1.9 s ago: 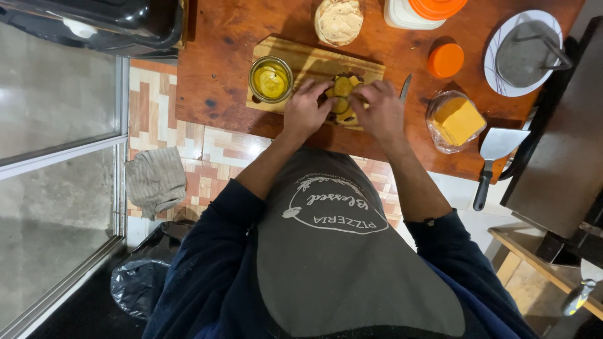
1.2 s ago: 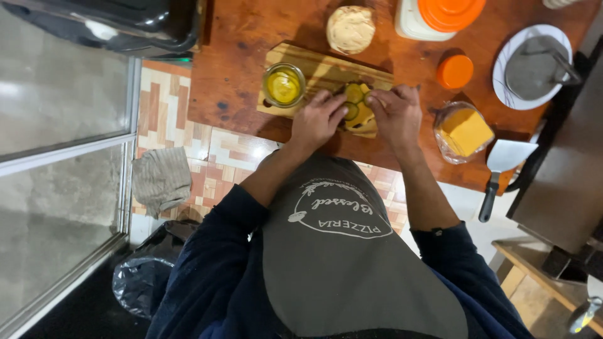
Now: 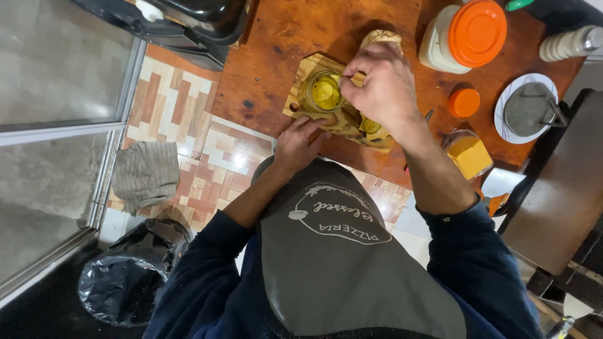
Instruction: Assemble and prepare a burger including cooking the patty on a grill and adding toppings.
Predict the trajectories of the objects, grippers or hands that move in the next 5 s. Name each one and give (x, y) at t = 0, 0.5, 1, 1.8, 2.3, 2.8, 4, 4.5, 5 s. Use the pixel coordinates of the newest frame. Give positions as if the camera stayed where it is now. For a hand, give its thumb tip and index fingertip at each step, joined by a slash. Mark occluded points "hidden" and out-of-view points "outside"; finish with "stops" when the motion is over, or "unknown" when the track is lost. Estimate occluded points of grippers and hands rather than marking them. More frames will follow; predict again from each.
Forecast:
metal spatula with black handle: (498, 186) (498, 186) (498, 186) (498, 186) (498, 186) (498, 186) outside outside outside
round pickle slice: (358, 79) (404, 116) (392, 112) (393, 112) (411, 114) stops
left hand: (327, 136)/(324, 121) (333, 138)/(333, 126) (344, 135)/(344, 122) (367, 119)/(370, 113) (358, 158)/(338, 164) (329, 166)/(328, 159) (354, 184)/(345, 179) (344, 185)/(334, 180) (361, 180)/(351, 173)
right hand: (348, 81)/(349, 80) (407, 125)/(411, 119) (385, 125)/(390, 121) (388, 121)/(391, 116) (413, 163)/(409, 175) (477, 219)/(504, 221) outside outside outside

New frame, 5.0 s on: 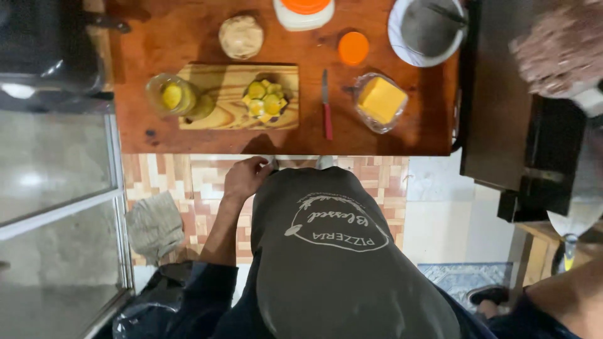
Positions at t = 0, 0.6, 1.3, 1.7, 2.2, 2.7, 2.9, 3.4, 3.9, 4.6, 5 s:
metal spatula with black handle: (586, 98) (301, 104) (295, 109) (299, 109) (293, 108) (288, 104) (295, 108) (299, 111) (298, 107) (315, 113) (320, 92)
cooked beef patty: (561, 52) (268, 99) (269, 103) (261, 98) (259, 98) (258, 95) (263, 100) (267, 102) (267, 100) (270, 100) (274, 103)
left hand: (268, 167)/(264, 164) (257, 125)/(232, 111) (273, 110)/(239, 90) (276, 110)/(250, 89) (265, 108)/(254, 94) (260, 107)/(251, 92) (265, 109)/(256, 95) (275, 113)/(262, 101) (283, 106)/(258, 99) (280, 107)/(258, 100) (268, 115)/(252, 99)
right hand: (577, 150)/(565, 141) (320, 120)/(320, 112) (312, 121)/(313, 111) (325, 123)/(324, 112) (316, 120)/(317, 111) (310, 117)/(311, 108) (321, 122)/(320, 113) (324, 122)/(325, 112) (318, 115)/(320, 105) (344, 122)/(347, 115) (346, 94)/(347, 90)

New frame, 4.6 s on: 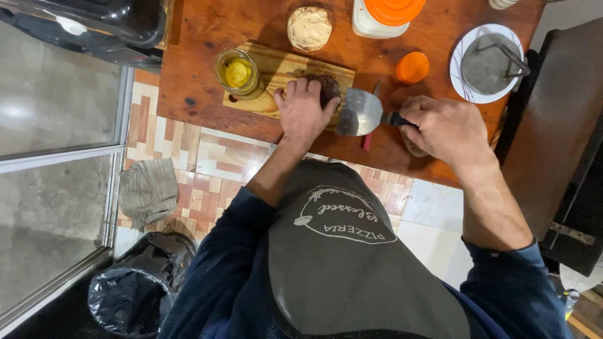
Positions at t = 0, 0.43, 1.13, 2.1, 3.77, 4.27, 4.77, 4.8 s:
metal spatula with black handle: (370, 114) (377, 94) (384, 101) outside hidden hidden hidden hidden
cooked beef patty: (325, 91) (325, 95) (327, 110) (367, 109) stops
yellow cheese slice: hidden hidden hidden hidden (577, 120) (577, 120) (555, 101) (558, 100)
left hand: (335, 101)/(315, 89) (317, 106)/(303, 87) (323, 121)/(315, 105) (337, 123)/(336, 109) (286, 128)/(284, 134) (297, 145)/(294, 126) (312, 140)/(311, 122) (312, 140)/(312, 122)
right hand: (406, 128)/(410, 122) (411, 101)/(413, 97) (415, 115)/(434, 101) outside (503, 216)/(502, 214) (461, 154)/(469, 146) (458, 137)/(466, 131) (459, 138)/(466, 132)

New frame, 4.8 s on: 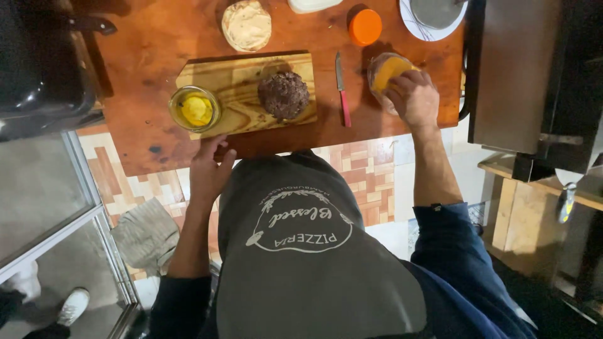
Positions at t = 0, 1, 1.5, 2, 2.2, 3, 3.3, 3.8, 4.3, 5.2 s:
yellow cheese slice: (394, 73) (376, 90) (376, 92) (411, 91) (373, 98) (261, 116) (258, 117) (262, 117) (265, 114) (271, 103)
left hand: (233, 153)/(225, 135) (238, 156)/(230, 140) (239, 156)/(231, 139) (238, 159)/(229, 142) (257, 153)/(248, 137) (266, 112)/(258, 109) (261, 116)/(249, 110) (264, 117)/(255, 107) (261, 117)/(255, 107) (244, 150)/(241, 140)
right hand: (386, 94)/(391, 86) (382, 101)/(386, 97) (408, 90)/(409, 88) (431, 90)/(431, 89) (405, 93)/(405, 94) (288, 95)/(287, 91) (282, 101)/(284, 98) (275, 115)/(277, 109) (281, 117)/(281, 108) (373, 109)/(383, 96)

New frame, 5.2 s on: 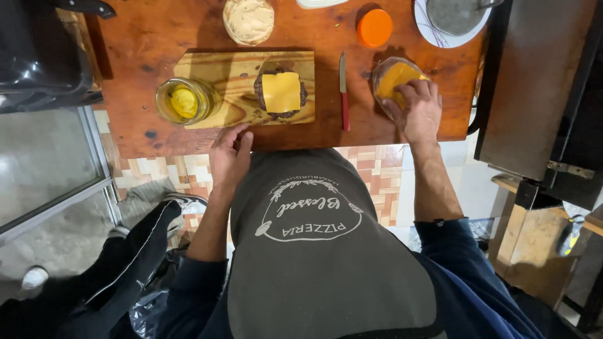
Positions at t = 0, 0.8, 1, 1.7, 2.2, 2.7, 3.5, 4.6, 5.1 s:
yellow cheese slice: (400, 81) (402, 83) (399, 80) (398, 82) (402, 84) (403, 88) (291, 124) (276, 90) (276, 92)
left hand: (251, 135)/(249, 125) (249, 137)/(244, 129) (248, 139)/(242, 130) (251, 142)/(246, 133) (258, 137)/(252, 127) (258, 137)/(253, 127) (284, 129)/(267, 102) (269, 97)/(263, 99) (269, 99)/(261, 102)
right hand: (385, 103)/(397, 91) (411, 74)/(415, 62) (410, 73)/(414, 65) (412, 67)/(413, 58) (414, 73)/(417, 66) (414, 82)/(417, 72) (310, 119)/(307, 113) (286, 70)/(286, 62) (289, 74)/(289, 69)

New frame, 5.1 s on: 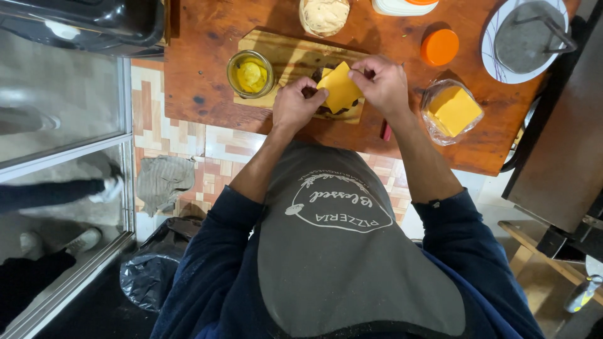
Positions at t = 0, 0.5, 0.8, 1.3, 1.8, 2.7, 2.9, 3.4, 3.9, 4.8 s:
glass pickle jar: (251, 74) (251, 74) (251, 74) (251, 74) (266, 74) (265, 13) (266, 5) (258, 76) (325, 150) (513, 57)
small orange lid: (439, 47) (439, 47) (439, 47) (439, 47) (439, 47) (439, 47) (439, 47) (462, 49) (223, 204) hidden
yellow cheese slice: (340, 88) (339, 87) (338, 87) (367, 103) stops
left hand: (324, 93)/(315, 95) (324, 92)/(316, 90) (323, 93)/(314, 89) (315, 107)/(303, 101) (293, 94)/(245, 59) (289, 30)/outside (290, 24)/outside (285, 100)/(244, 49) (322, 180)/(336, 126) (390, 136)/(381, 72)
right hand: (353, 75)/(354, 71) (343, 89)/(346, 85) (341, 95)/(345, 84) (368, 101)/(374, 99) (389, 114)/(394, 114) (417, 140)/(419, 138) (427, 124)/(434, 127) (447, 69)/(475, 45) (366, 152)/(318, 141) (516, 65)/(591, 8)

